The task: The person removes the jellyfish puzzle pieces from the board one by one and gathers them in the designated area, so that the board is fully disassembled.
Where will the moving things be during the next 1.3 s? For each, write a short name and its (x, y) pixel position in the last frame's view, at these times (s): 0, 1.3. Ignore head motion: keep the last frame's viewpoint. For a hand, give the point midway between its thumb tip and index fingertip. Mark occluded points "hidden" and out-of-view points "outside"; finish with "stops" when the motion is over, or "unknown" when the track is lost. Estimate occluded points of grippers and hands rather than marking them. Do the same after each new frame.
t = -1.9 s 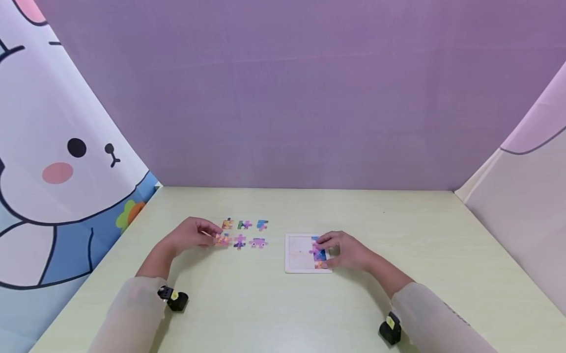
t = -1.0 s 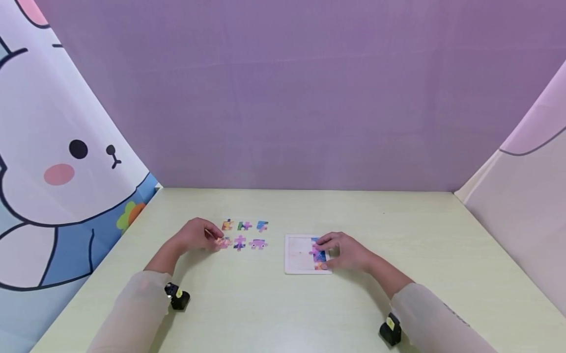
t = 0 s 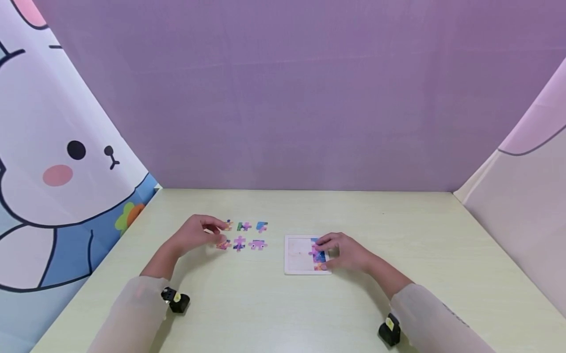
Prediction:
left hand: (224, 233) (258, 233)

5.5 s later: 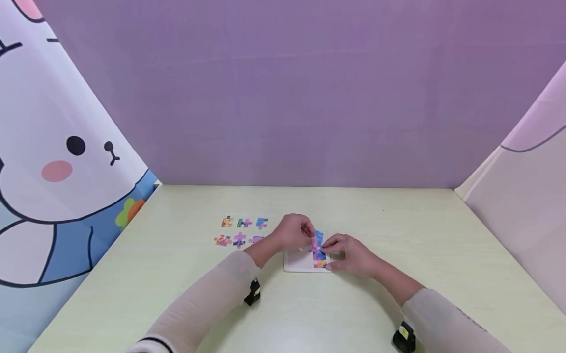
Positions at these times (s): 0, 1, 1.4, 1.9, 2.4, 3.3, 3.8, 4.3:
light blue corner puzzle piece: (318, 236) (309, 228) (293, 229) (278, 236) (268, 244) (259, 253) stops
left hand: (311, 241) (304, 228) (287, 229) (271, 236) (261, 245) (252, 256) (251, 256) (254, 253)

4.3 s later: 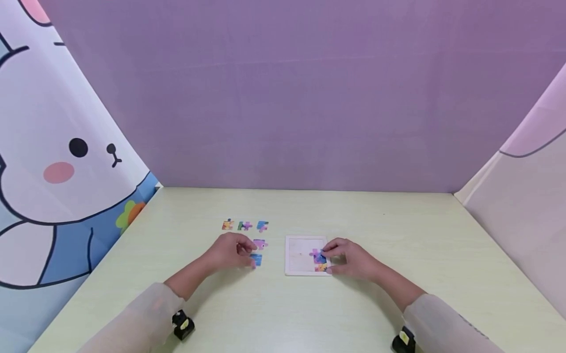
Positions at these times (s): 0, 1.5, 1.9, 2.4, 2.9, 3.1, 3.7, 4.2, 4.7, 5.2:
left hand: (253, 259) (296, 249) (307, 246) (317, 247) (317, 248) (317, 250) (317, 254) (316, 250) stops
right hand: (322, 264) (322, 265) (322, 263) (324, 260) (326, 258) stops

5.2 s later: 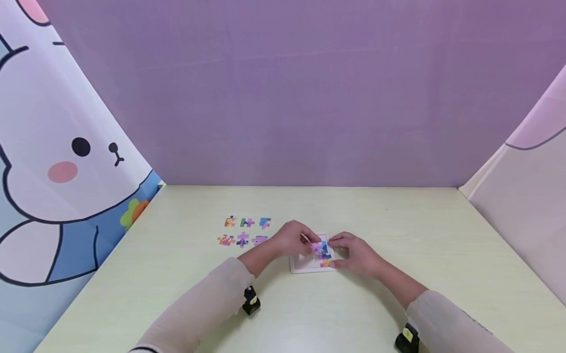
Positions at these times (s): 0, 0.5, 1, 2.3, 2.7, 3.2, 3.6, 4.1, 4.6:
purple and blue puzzle piece: (319, 248) (313, 245) (303, 242) (259, 248) (246, 250) (235, 255) (233, 260) stops
left hand: (313, 249) (308, 246) (298, 244) (254, 249) (242, 250) (231, 254) stops

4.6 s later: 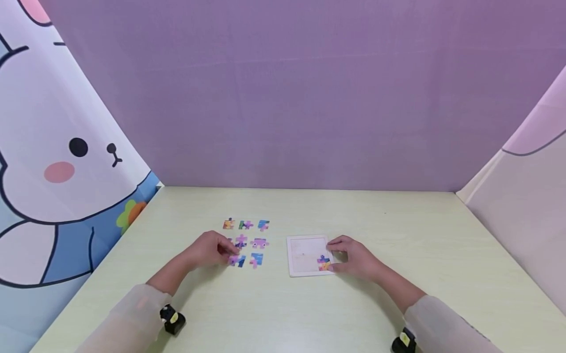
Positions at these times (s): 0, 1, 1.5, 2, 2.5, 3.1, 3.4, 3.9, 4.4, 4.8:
purple and blue puzzle piece: (237, 261) (225, 269) stops
left hand: (231, 259) (246, 258) (262, 259) (282, 269) (300, 274) (312, 270) (318, 271) stops

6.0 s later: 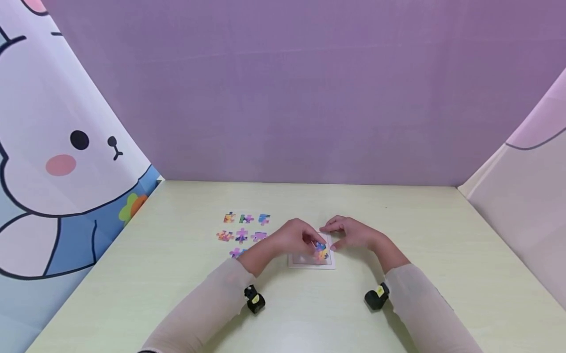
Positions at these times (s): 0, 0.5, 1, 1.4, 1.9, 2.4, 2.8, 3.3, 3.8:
orange and blue corner puzzle piece: (321, 252) (315, 252) (303, 252) (292, 248) (274, 249) (256, 249) (241, 249) (225, 251) (219, 251)
left hand: (318, 251) (313, 252) (301, 251) (287, 248) (270, 247) (252, 247) (236, 245) (221, 246) (215, 249)

